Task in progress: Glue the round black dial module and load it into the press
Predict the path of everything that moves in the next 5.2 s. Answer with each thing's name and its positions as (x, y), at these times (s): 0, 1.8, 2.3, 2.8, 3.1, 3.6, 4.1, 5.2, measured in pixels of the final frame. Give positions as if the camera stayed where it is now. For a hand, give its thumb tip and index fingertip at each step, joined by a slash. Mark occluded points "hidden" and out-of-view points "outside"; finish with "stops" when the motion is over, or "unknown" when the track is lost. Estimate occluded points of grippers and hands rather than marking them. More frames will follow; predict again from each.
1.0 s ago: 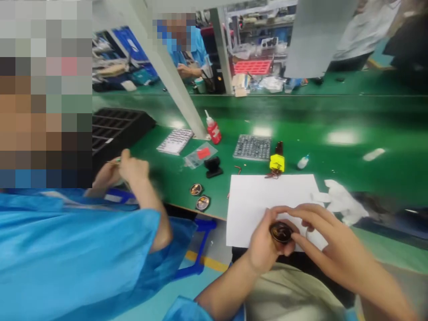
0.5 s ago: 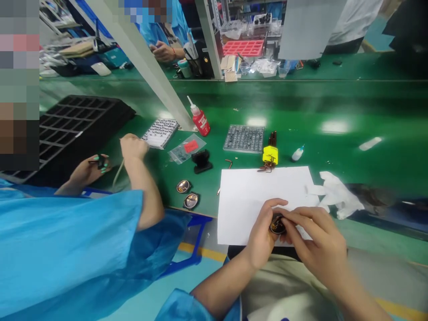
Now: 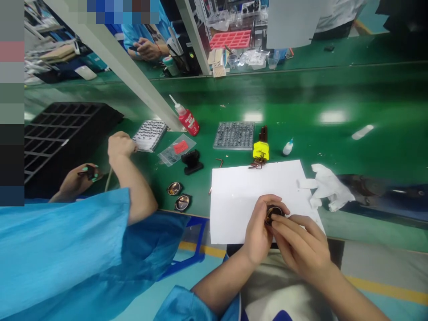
round black watch dial module: (275, 215) (260, 203) (264, 201) (259, 201) (258, 201) (257, 199) (258, 198) (261, 199)
small clear glue bottle with blue needle tip: (288, 148) (288, 148) (288, 148) (288, 148) (288, 148) (288, 148) (288, 148) (306, 187)
left hand: (264, 201)/(279, 204) (259, 211)/(265, 192) (264, 210)/(267, 191) (261, 212)/(262, 190) (260, 215)/(259, 188) (260, 215)/(258, 186) (262, 213)/(256, 182) (276, 214)/(264, 190)
right hand: (280, 230)/(271, 225) (302, 228)/(285, 236) (317, 225)/(304, 222) (292, 207)/(277, 207) (275, 168)/(268, 162) (297, 187)/(295, 185) (291, 161)/(305, 141) (307, 182)/(301, 176)

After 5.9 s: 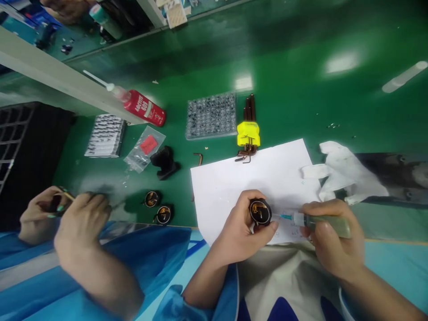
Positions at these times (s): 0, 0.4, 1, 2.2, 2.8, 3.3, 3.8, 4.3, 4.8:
small clear glue bottle with blue needle tip: (321, 224) (320, 225) (317, 224) (316, 226) (313, 224) (314, 224) (314, 224) (313, 225) (305, 168)
right hand: (311, 220)/(305, 214) (310, 228)/(306, 217) (308, 227)/(304, 216) (306, 227)/(302, 217) (302, 225)/(299, 216) (302, 224)/(299, 216) (301, 224)/(299, 216) (301, 226)/(299, 218) (298, 179)/(309, 155)

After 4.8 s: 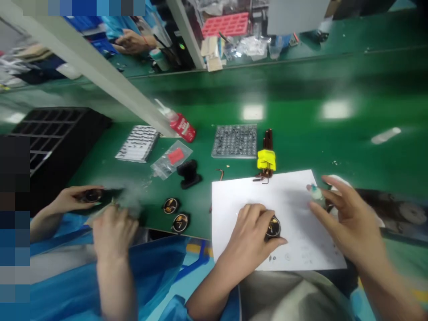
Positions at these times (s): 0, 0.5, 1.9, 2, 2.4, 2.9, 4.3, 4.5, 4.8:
round black watch dial module: (272, 227) (271, 225) (272, 227) (272, 224) (269, 216) stops
small clear glue bottle with blue needle tip: (316, 193) (309, 173) (308, 168) stops
left hand: (286, 242)/(277, 216) (282, 245)/(276, 210) (280, 240)/(275, 213) (279, 239)/(275, 212) (268, 229)/(270, 204) (266, 229)/(269, 204) (266, 228)/(267, 205) (265, 228)/(266, 204) (264, 225)/(264, 202)
right hand: (310, 202)/(319, 183) (302, 178)/(325, 157) (237, 156)/(238, 159) (236, 163)/(236, 167) (381, 243)/(384, 244) outside outside outside/(425, 209) outside/(425, 211)

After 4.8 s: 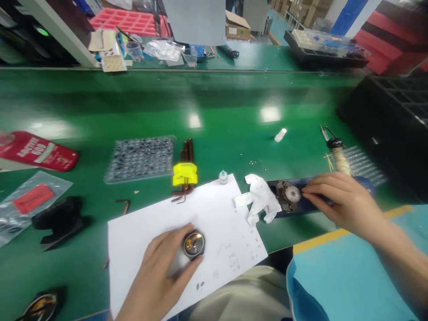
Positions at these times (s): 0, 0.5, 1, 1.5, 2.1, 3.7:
round black watch dial module: (194, 243) (198, 263) (229, 263) (257, 237) (290, 193) (297, 189)
left hand: (194, 254)/(191, 227) (205, 286)/(190, 242) (222, 277)/(214, 247) (249, 246)/(246, 223) (282, 208)/(292, 183) (289, 203)/(299, 185)
right hand: (306, 194)/(304, 194) (279, 259)/(270, 255) (239, 275)/(240, 278) (269, 253)/(260, 253) (293, 238)/(287, 241) (368, 132)/(352, 127)

